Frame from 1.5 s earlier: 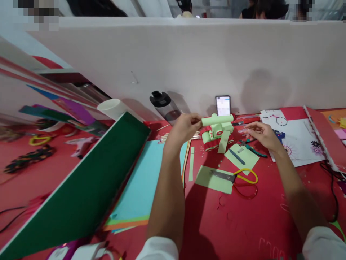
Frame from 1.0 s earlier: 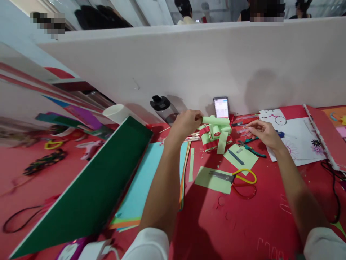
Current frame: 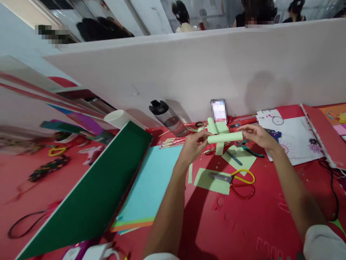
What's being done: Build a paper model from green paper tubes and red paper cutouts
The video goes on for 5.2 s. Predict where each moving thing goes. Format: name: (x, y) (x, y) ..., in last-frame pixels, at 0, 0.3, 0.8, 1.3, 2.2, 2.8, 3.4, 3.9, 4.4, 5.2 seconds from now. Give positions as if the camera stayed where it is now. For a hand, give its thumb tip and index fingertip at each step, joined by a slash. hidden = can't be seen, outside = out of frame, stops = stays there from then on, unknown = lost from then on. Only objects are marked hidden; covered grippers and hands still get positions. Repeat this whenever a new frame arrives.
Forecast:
light green rolled paper sheet: (225, 137) (225, 140) (229, 144) (227, 151) (224, 188) (223, 188) (217, 161) (217, 142) (224, 128) (221, 128)
left hand: (210, 139)/(213, 138) (213, 142)/(215, 141) (215, 147)/(218, 149) (228, 150)/(227, 151) (216, 162)/(223, 161) (214, 164)/(223, 161) (208, 152)/(212, 157) (205, 136)/(202, 139) (212, 143)/(216, 133) (215, 136)/(206, 121)
right hand: (241, 133)/(237, 132) (238, 140)/(234, 137) (242, 143)/(237, 142) (236, 150)/(231, 153) (230, 156)/(223, 148) (231, 156)/(224, 150) (227, 152)/(224, 143) (238, 154)/(223, 145) (230, 134)/(235, 142) (229, 136)/(232, 133)

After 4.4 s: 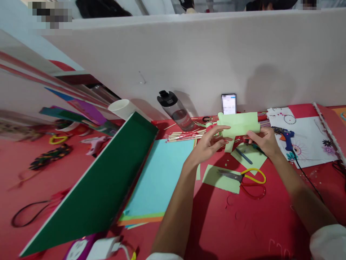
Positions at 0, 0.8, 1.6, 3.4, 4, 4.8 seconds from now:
light green rolled paper sheet: (238, 124) (235, 125) (245, 141) (242, 134) (237, 135) (238, 136)
left hand: (226, 139)/(230, 129) (230, 133)/(219, 116) (231, 145)/(244, 139) (237, 143)/(246, 136) (235, 138)/(237, 130) (229, 140)/(231, 137)
right hand: (245, 132)/(249, 140) (244, 133)/(246, 130) (247, 131)/(246, 129) unknown

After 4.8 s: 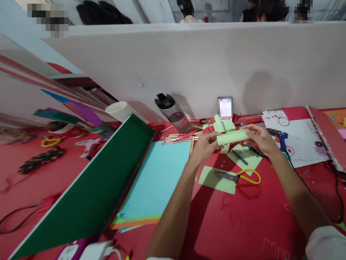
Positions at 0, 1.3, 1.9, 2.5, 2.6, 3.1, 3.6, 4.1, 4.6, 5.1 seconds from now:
light green rolled paper sheet: (233, 137) (236, 143) (236, 144) (235, 143) (235, 143) (239, 139) (235, 144) (235, 144) (232, 141) (226, 140)
left hand: (225, 141)/(226, 139) (224, 146)/(228, 150) (223, 144)/(230, 143) (224, 145)/(228, 147) (224, 145)/(228, 147) (226, 137)/(226, 145) (225, 144)/(226, 148) (222, 144)/(224, 149) (223, 143)/(223, 145) (218, 143)/(219, 144)
right hand: (244, 130)/(241, 129) (247, 141)/(242, 138) (246, 143)/(242, 141) (246, 143)/(241, 144) (245, 143)/(240, 143) (245, 141)/(242, 141) (242, 144)/(241, 145) (244, 144)/(240, 142) (243, 139)/(240, 139) (244, 138)/(240, 137)

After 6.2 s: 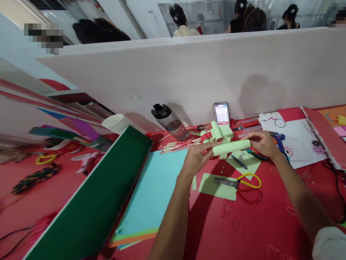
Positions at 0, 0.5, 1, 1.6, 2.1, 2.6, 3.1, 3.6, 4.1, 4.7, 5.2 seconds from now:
light green rolled paper sheet: (231, 147) (233, 147) (234, 146) (234, 145) (240, 141) (238, 145) (236, 144) (234, 145) (218, 147) (213, 149) (214, 150)
left hand: (212, 149)/(220, 145) (220, 149)/(224, 149) (222, 147)/(225, 147) (221, 146)/(225, 148) (225, 149)/(228, 153) (222, 152)/(226, 155) (220, 150)/(222, 154) (220, 149)/(221, 153) (209, 150)/(206, 156) (203, 151)/(198, 157) (206, 153)/(200, 159)
right hand: (244, 142)/(241, 141) (247, 140)/(243, 140) (246, 140)/(240, 133) (248, 139)/(244, 133) (249, 136)/(248, 128) (248, 138)/(246, 131) (248, 138)/(246, 131) (247, 138)/(244, 130) (246, 144)/(243, 140) (241, 164)/(233, 159) (244, 168)/(242, 163)

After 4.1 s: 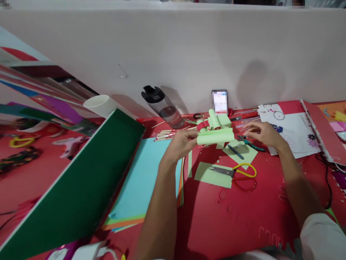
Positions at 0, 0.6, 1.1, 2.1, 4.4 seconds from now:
light green rolled paper sheet: (216, 136) (210, 138) (211, 140) (226, 140) hidden
blue hot glue gun: (277, 129) (277, 129) (277, 129) hidden (247, 143)
left hand: (206, 139)/(202, 144) (200, 140)/(194, 145) (203, 142)/(197, 147) (217, 143)/(212, 147) unknown
right hand: (245, 135)/(242, 131) (237, 155)/(229, 150) (240, 158)/(239, 154) unknown

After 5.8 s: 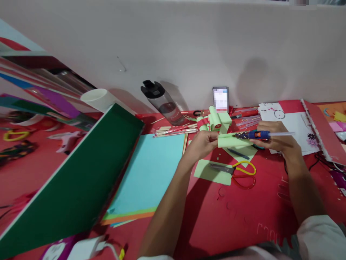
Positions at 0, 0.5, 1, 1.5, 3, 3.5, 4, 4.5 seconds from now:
blue hot glue gun: (256, 135) (259, 133) (258, 135) (260, 133) (268, 127) (260, 130) (253, 135) (249, 137)
right hand: (250, 139)/(261, 140) (253, 137)/(264, 138) (251, 139)/(259, 140) (253, 136)/(261, 137) (260, 129)/(273, 131) (255, 134)/(262, 133) (247, 138)/(259, 140) (244, 141)/(255, 141)

